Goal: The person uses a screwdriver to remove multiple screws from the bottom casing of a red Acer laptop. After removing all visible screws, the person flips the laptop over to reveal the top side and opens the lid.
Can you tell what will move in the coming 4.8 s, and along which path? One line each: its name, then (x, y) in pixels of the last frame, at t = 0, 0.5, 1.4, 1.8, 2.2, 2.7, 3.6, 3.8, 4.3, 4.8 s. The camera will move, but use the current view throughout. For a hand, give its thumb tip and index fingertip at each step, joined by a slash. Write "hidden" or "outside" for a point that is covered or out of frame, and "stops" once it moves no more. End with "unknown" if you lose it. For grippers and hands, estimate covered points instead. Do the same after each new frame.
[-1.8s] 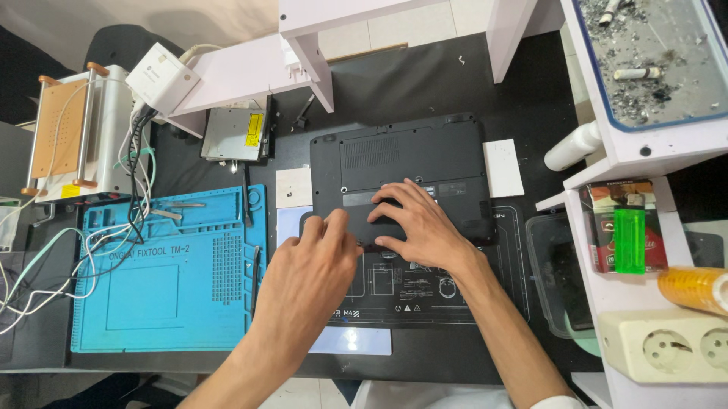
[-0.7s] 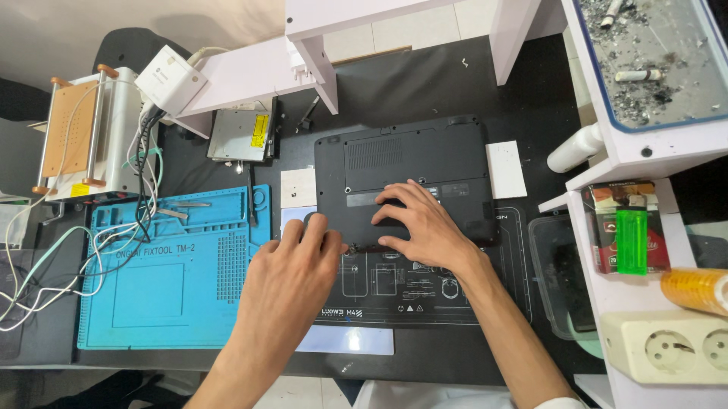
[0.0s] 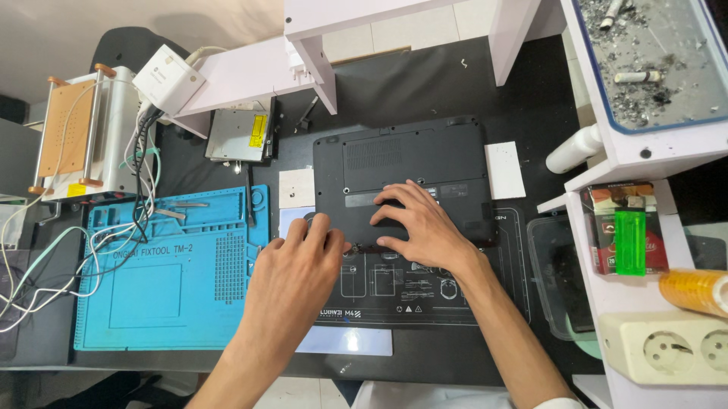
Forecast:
black-handled precision screwdriver: (342, 245) (345, 245) (344, 246) (346, 244) (346, 243) (345, 241) (334, 240) (332, 238) (320, 249) (286, 254)
left hand: (344, 252)/(324, 249) (349, 256)/(333, 250) (345, 251)/(327, 251) (322, 264)/(333, 240) (322, 272)/(343, 243) (322, 267)/(342, 237) (332, 243)/(313, 237) (330, 239)/(311, 233) (313, 261)/(299, 256) (277, 261)/(265, 258)
right hand: (380, 247)/(376, 228) (379, 248)/(376, 227) (380, 249)/(376, 229) (380, 249)/(375, 229) (380, 248)/(375, 228) (380, 248)/(374, 227) (379, 252)/(374, 240) (377, 253)/(377, 249) (370, 252)/(371, 250) (361, 255)/(352, 244)

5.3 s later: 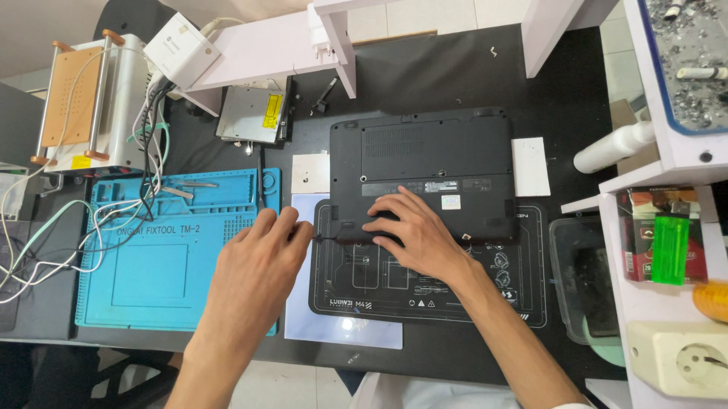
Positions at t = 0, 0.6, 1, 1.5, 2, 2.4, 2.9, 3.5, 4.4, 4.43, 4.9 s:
black-handled precision screwdriver: (309, 237) (313, 237) (321, 238) (320, 232) (319, 239) (320, 237) (323, 235) (323, 230) (321, 236) (322, 235) (327, 234)
left hand: (285, 255)/(298, 235) (311, 247)/(295, 229) (317, 249)/(288, 249) (308, 254)/(316, 234) (306, 250)/(292, 248) (292, 256)/(293, 244) (293, 255)/(303, 231) (310, 252)/(317, 230) (294, 253)/(296, 241) (297, 253)/(301, 238) (303, 248)/(307, 232)
right hand: (376, 243)/(368, 232) (383, 252)/(351, 240) stops

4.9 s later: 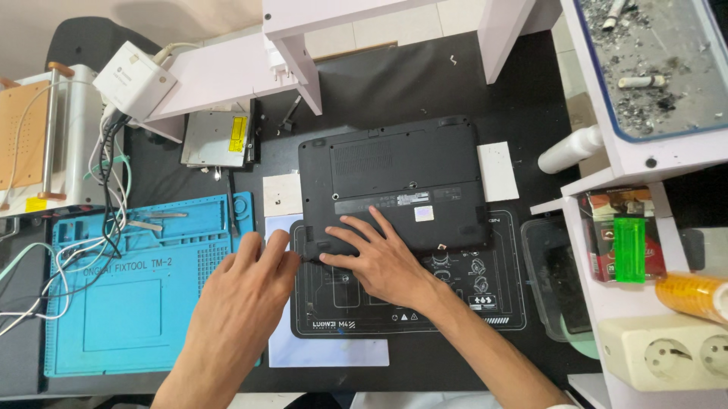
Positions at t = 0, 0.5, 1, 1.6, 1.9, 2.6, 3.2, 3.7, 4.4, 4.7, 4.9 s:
black-handled precision screwdriver: (298, 262) (295, 267) (292, 263) (296, 261) (297, 261) (291, 267) (285, 267) (299, 230) (365, 203) stops
left hand: (275, 280)/(278, 263) (288, 281)/(258, 276) (266, 285)/(268, 269) (272, 282)/(272, 269) (274, 289)/(284, 268) (287, 282)/(260, 281) (250, 299)/(265, 274) (278, 232)/(272, 233) (354, 205)/(347, 206) stops
right hand: (358, 272)/(325, 264) (354, 272)/(327, 262) (361, 268)/(328, 262) (360, 270)/(333, 259) (356, 267)/(331, 257) (355, 268)/(332, 256) (353, 267)/(333, 256) (372, 235)/(366, 207) (408, 204)/(406, 191) (404, 208)/(405, 196) (403, 210)/(404, 197)

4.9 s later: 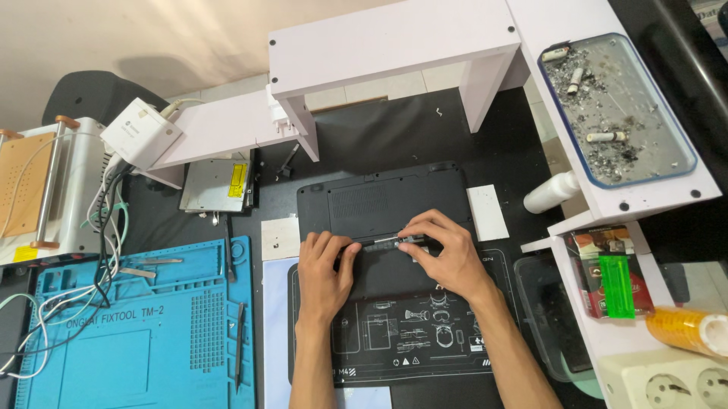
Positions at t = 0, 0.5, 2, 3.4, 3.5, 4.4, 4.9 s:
black-handled precision screwdriver: (366, 244) (364, 244) (357, 243) (347, 243) (348, 244) (345, 247) (294, 276)
left hand: (356, 242)/(351, 245) (352, 243)/(347, 249) (346, 242)/(340, 249) (335, 245)/(329, 246) (335, 245)/(329, 244) (335, 251)/(327, 246) (283, 280)/(273, 273)
right hand: (401, 247)/(402, 234) (404, 247)/(403, 235) (415, 234)/(410, 227) (418, 231)/(412, 222) (418, 230)/(411, 220) (415, 236)/(405, 225) (402, 247)/(400, 222)

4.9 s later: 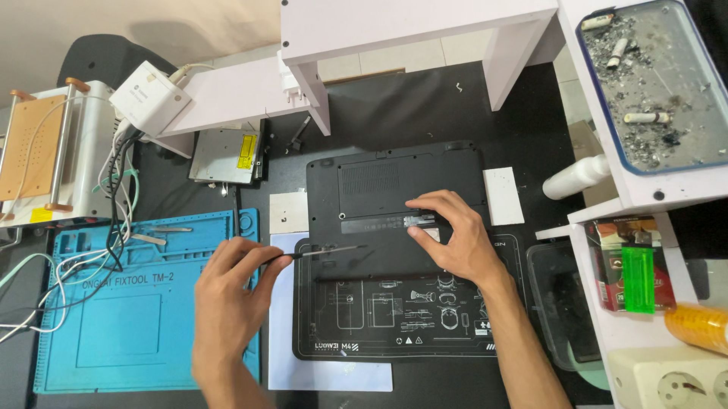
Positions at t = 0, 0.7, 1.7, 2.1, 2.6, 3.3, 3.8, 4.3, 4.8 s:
black-handled precision screwdriver: (298, 256) (309, 282) (350, 278) (346, 279) hidden hidden hidden hidden hidden
left hand: (286, 260)/(276, 252) (305, 288)/(290, 291) (352, 292)/(328, 283) (352, 303)/(355, 286) (353, 302)/(364, 276) (346, 311)/(353, 284) (363, 307)/(364, 285) (357, 306)/(365, 285) (336, 303)/(342, 283)
right hand: (411, 232)/(410, 205) (411, 229)/(409, 209) (419, 225)/(416, 209) (481, 191)/(469, 184) (487, 180)/(477, 175) (484, 183)/(477, 177) (482, 182)/(474, 178) (483, 178)/(473, 171) (472, 183)/(464, 177)

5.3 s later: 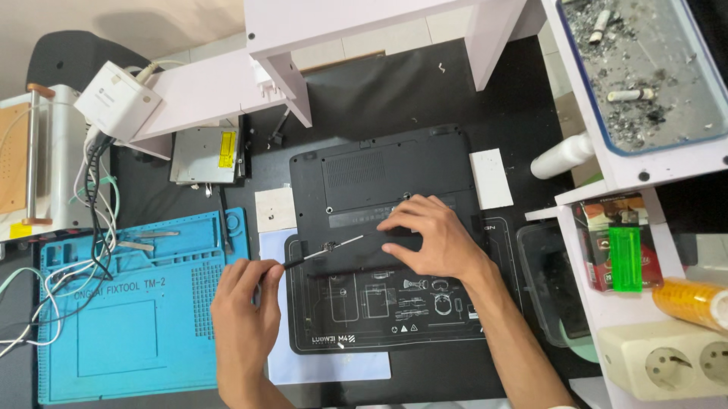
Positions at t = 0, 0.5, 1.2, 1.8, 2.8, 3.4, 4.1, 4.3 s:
black-handled precision screwdriver: (299, 261) (304, 281) (330, 273) (318, 273) stops
left hand: (280, 267)/(276, 270) (293, 290)/(284, 284) (324, 292)/(332, 266) (321, 296)/(319, 271) (315, 292)/(319, 267) (320, 289)/(319, 270) (312, 299)/(323, 269) (315, 296)/(327, 269)
right hand: (388, 250)/(384, 230) (378, 264)/(372, 240) stops

